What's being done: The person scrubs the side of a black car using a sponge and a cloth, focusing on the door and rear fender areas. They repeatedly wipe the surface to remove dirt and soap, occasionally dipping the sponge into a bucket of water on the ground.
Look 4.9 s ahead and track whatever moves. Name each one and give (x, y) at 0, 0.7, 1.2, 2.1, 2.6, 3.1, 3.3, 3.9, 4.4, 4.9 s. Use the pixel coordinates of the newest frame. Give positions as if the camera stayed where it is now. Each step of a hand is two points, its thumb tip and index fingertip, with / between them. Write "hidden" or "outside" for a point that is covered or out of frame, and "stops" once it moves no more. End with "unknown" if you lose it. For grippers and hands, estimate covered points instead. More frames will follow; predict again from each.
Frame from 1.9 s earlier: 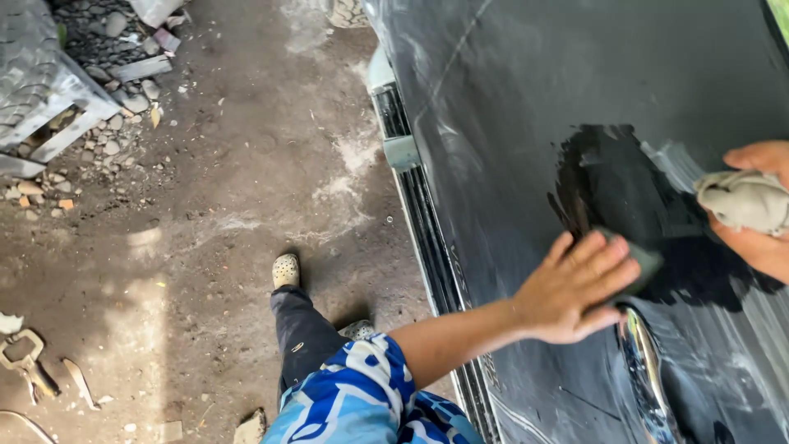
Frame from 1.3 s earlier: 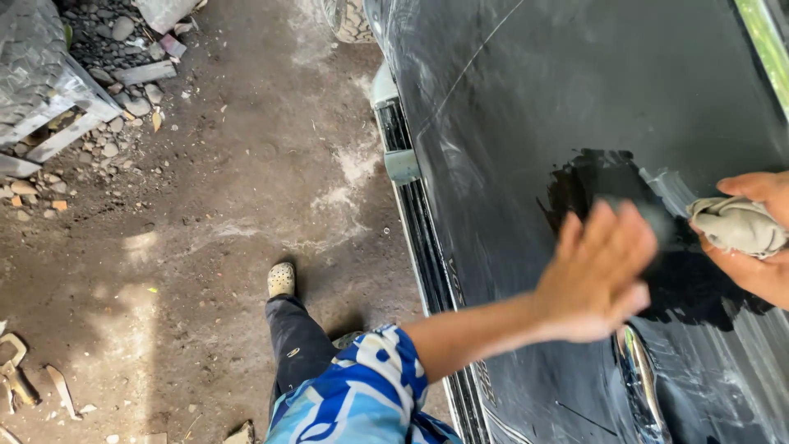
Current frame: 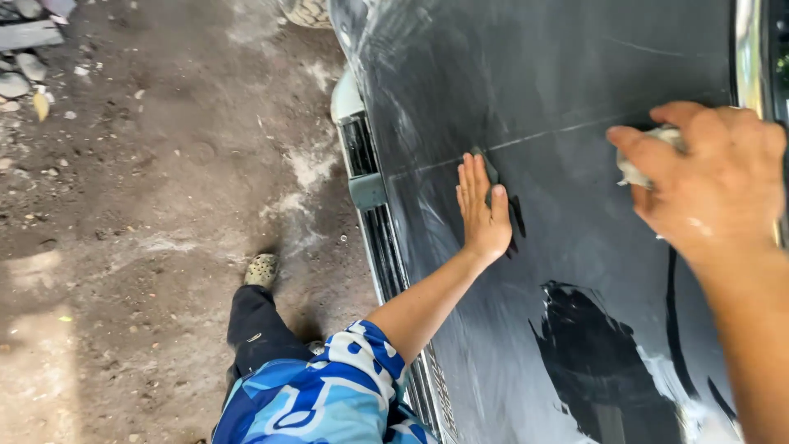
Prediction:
dark green sanding sponge: (486, 176) (466, 129) (480, 128) (512, 134) (443, 95) (445, 130) (456, 148) (441, 145) (464, 153) (471, 138)
crumpled beige cloth: (648, 157) (523, 145) (598, 140) (682, 130) (670, 118) (676, 115) (678, 113) (668, 112) (667, 106) (678, 133)
left hand: (502, 188)/(478, 159) (482, 128)/(462, 114) (496, 133)/(465, 119) (536, 160)/(518, 111) (471, 108)/(447, 90) (461, 142)/(438, 123) (467, 156)/(447, 130) (451, 147)/(432, 135) (463, 149)/(441, 126) (501, 165)/(482, 128)
right hand: (629, 188)/(613, 149) (523, 138)/(535, 133) (586, 128)/(600, 129) (642, 130)/(668, 118) (634, 128)/(660, 115) (634, 124)/(663, 110) (636, 121)/(665, 104) (626, 113)/(653, 100) (627, 113)/(655, 97) (635, 133)/(663, 117)

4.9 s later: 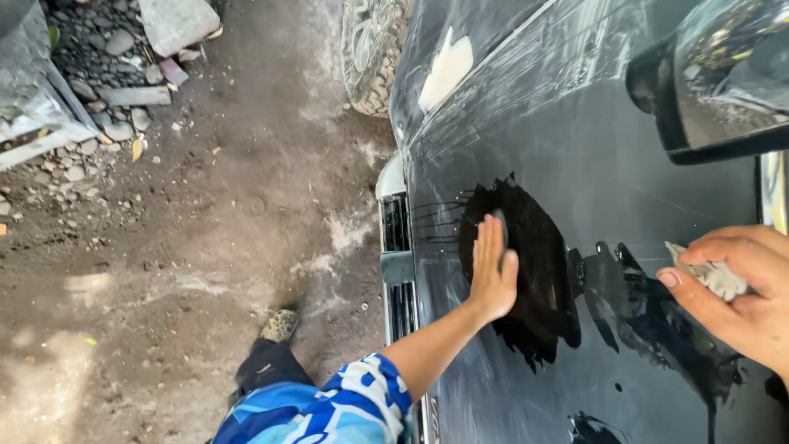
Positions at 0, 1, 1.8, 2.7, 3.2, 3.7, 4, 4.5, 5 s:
dark green sanding sponge: (499, 234) (516, 237) (523, 234) (567, 295) (522, 253) (510, 245) (550, 282) (534, 285) (462, 332)
crumpled beige cloth: (711, 275) (729, 275) (741, 294) (766, 287) (778, 283) (776, 276) outside outside (472, 357)
left hand: (528, 265)/(510, 226) (517, 250)/(493, 220) (538, 259)/(512, 226) (565, 301)/(548, 254) (543, 266)/(523, 233) (534, 254)/(511, 236) (566, 279)/(536, 253) (538, 279)/(531, 285) (461, 341)/(454, 333)
right hand: (667, 265)/(696, 257) (680, 274)/(710, 255) (691, 287)/(721, 267) (713, 284)/(743, 263) (728, 278)/(756, 258) (734, 281)/(763, 261) (744, 289)/(777, 267) (751, 267)/(780, 244) (455, 373)/(472, 320)

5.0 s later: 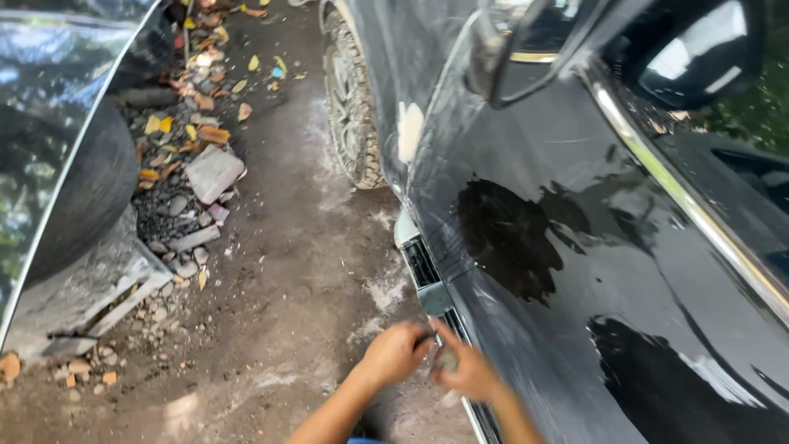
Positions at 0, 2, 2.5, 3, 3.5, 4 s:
dark green sanding sponge: (429, 340) outside outside outside hidden hidden
crumpled beige cloth: (445, 359) outside outside outside outside hidden
right hand: (434, 379)/(435, 327) outside outside outside outside unknown

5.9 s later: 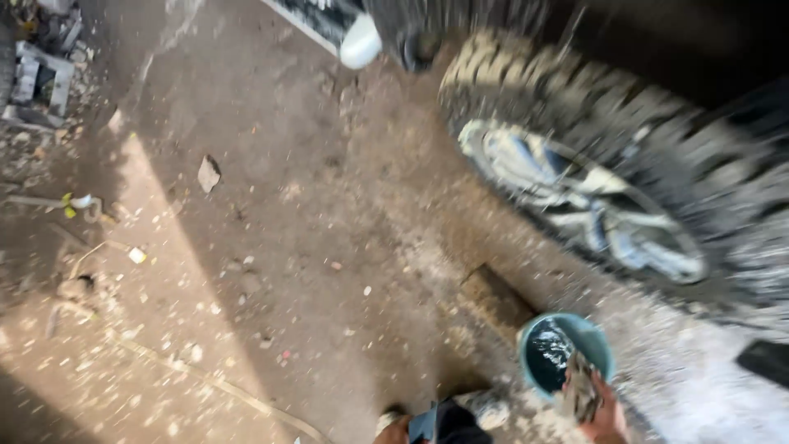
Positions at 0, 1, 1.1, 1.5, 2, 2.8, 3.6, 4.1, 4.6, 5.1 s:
dark green sanding sponge: hidden hidden hidden outside hidden hidden hidden (459, 9) outside outside
crumpled beige cloth: (578, 388) outside outside outside outside outside outside outside outside outside
left hand: (439, 443)/(432, 425) outside outside outside outside outside outside outside outside outside
right hand: (598, 374)/(584, 367) outside outside outside outside outside outside outside outside outside

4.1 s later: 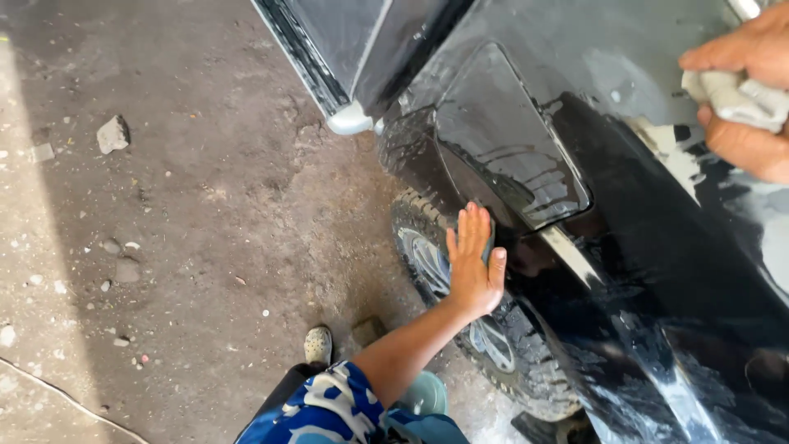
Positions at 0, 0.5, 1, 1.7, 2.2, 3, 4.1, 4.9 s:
dark green sanding sponge: (486, 229) (462, 191) (486, 223) (500, 237) (474, 203) (456, 171) (453, 199) (397, 191)
crumpled beige cloth: (737, 97) (729, 69) (606, 176) (609, 179) (622, 190) (635, 187) (630, 191) (621, 183)
left hand: (491, 226)/(470, 190) (485, 205)/(466, 173) (500, 236)/(481, 197) (506, 253)/(497, 209) (499, 236)/(496, 192) (482, 200)/(468, 161) (478, 220)/(459, 183) (428, 208)/(409, 177)
right hand: (718, 96)/(696, 47) (703, 93)/(681, 47) (596, 176)/(581, 163) (604, 182)/(578, 152) (614, 199)/(587, 159) (629, 201)/(593, 157) (628, 203)/(592, 160) (619, 199)/(585, 155)

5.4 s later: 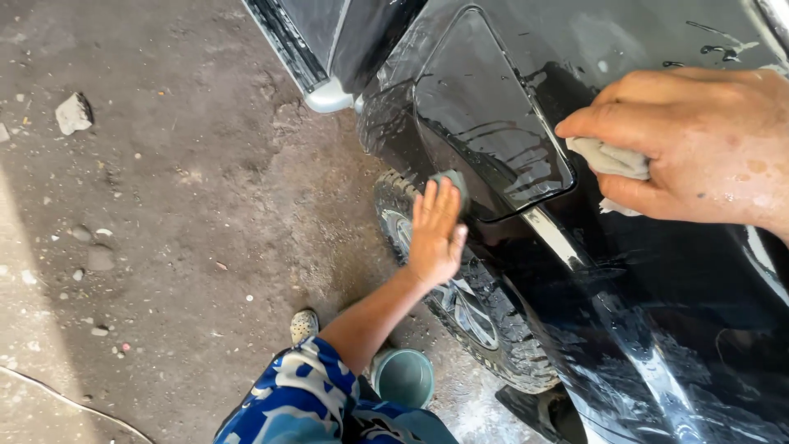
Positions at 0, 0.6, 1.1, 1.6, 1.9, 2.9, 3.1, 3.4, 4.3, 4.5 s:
dark green sanding sponge: (450, 194) (441, 194) (489, 200) (498, 185) (468, 175) (489, 185) (534, 238) (551, 242) (408, 117) (514, 206)
left hand: (470, 234)/(464, 197) (454, 234)/(462, 202) (494, 217)/(492, 160) (525, 224)/(517, 165) (479, 194)/(482, 158) (465, 215)/(512, 189) (477, 246)/(536, 222) (508, 252)/(539, 221) (427, 150)/(416, 110) (495, 224)/(512, 172)
right hand: (607, 169)/(571, 127) (610, 171)/(576, 128) (611, 178)/(576, 130) (610, 165)/(626, 154) (613, 172)/(608, 147) (618, 181)/(590, 131) (616, 180)/(587, 130) (612, 177)/(583, 127) (619, 180)/(586, 135) (621, 178)/(588, 131)

